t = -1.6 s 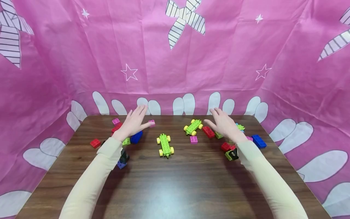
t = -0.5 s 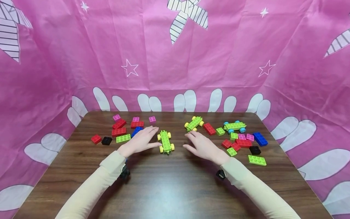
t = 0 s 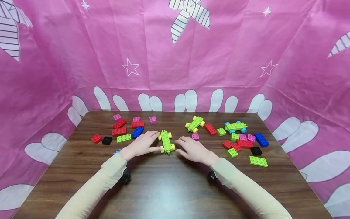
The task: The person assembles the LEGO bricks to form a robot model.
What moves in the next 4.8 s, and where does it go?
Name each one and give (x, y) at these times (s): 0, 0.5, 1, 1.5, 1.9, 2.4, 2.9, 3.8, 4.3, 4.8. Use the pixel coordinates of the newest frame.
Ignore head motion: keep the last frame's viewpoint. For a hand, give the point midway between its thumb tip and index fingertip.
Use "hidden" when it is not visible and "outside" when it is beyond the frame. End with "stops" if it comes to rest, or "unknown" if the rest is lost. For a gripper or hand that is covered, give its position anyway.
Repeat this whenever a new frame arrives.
green car base with yellow wheels: (166, 142) (167, 142) (170, 142) (172, 144) stops
left hand: (163, 142) (165, 143) (168, 145) (171, 146) stops
right hand: (179, 148) (177, 149) (179, 151) (182, 153) (183, 154) (184, 154) (193, 143) (199, 139) stops

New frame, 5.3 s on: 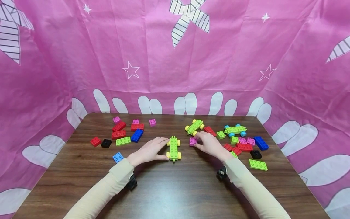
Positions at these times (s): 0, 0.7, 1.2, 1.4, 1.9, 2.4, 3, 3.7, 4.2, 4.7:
pink square brick: (193, 141) (188, 140) (185, 140) (182, 140) (178, 141) (176, 141) stops
right hand: (198, 143) (193, 142) (189, 142) (187, 142) (182, 143) (179, 143) stops

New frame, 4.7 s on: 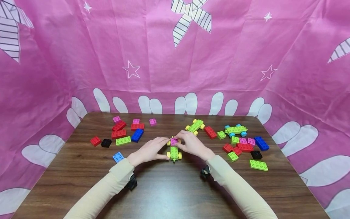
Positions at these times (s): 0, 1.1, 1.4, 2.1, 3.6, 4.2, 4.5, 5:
right hand: (177, 143) (177, 144) (177, 144) (177, 144) (185, 143) (202, 144) (217, 144) (237, 149)

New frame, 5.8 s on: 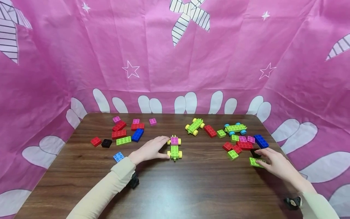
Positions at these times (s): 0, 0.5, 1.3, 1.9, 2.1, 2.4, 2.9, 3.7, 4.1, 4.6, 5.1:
long lime green plate: (256, 162) (258, 163) (253, 165) (251, 167) (250, 168) (250, 167) (249, 163) (229, 148) (221, 144) (209, 141) (199, 138)
right hand: (261, 159) (262, 166) (257, 166) (256, 168) (257, 170) (256, 170) (253, 166) (234, 151) (225, 146) (213, 142) (202, 139)

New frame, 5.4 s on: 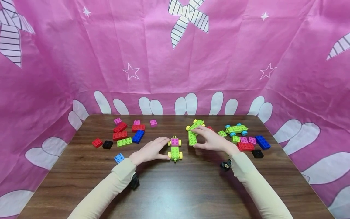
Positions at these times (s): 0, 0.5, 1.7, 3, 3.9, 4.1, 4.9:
long lime green plate: (192, 138) (186, 139) (176, 140) stops
right hand: (196, 140) (189, 140) (179, 142) stops

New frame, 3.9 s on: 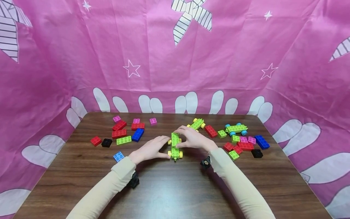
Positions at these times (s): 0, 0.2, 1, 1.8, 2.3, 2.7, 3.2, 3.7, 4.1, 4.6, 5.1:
right hand: (178, 142) (178, 141) (178, 142) (179, 141) (179, 141) (179, 141) (182, 141) (196, 140) (217, 141) (228, 146) (226, 146)

